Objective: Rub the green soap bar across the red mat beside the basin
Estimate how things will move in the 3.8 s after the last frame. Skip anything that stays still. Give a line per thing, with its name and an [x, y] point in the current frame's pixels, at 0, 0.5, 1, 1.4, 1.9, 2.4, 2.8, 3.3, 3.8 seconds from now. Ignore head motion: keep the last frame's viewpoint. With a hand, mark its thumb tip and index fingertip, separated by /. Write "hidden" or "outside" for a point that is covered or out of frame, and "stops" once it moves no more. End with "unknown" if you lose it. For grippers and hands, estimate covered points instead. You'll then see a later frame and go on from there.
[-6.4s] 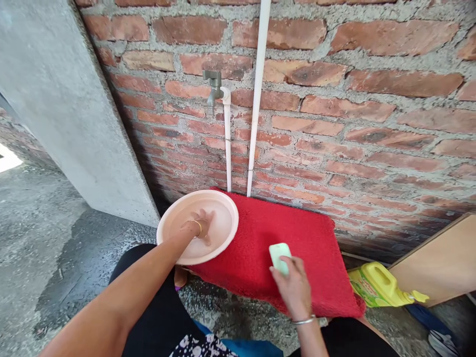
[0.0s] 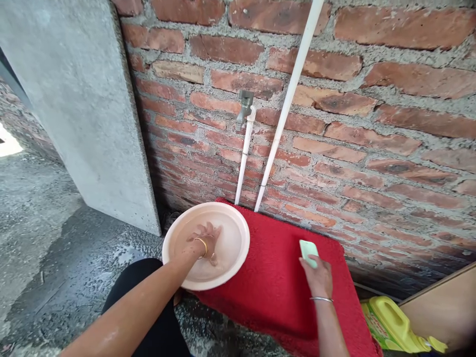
light green soap bar: [309, 253] [253, 237] [324, 255] [252, 234] [307, 243] [285, 233] [290, 231] [280, 224] [332, 245]
left hand: [218, 268]/[223, 226] [211, 270]/[221, 227] [214, 270]/[222, 226] [211, 271]/[221, 226] stops
right hand: [302, 258]/[306, 257] [249, 248]/[252, 241] [312, 254]/[317, 255] [249, 245]/[250, 239] [297, 246]/[303, 246] [280, 241]/[283, 239] [283, 236]/[289, 236] [276, 230]/[279, 229] [320, 245]/[325, 247]

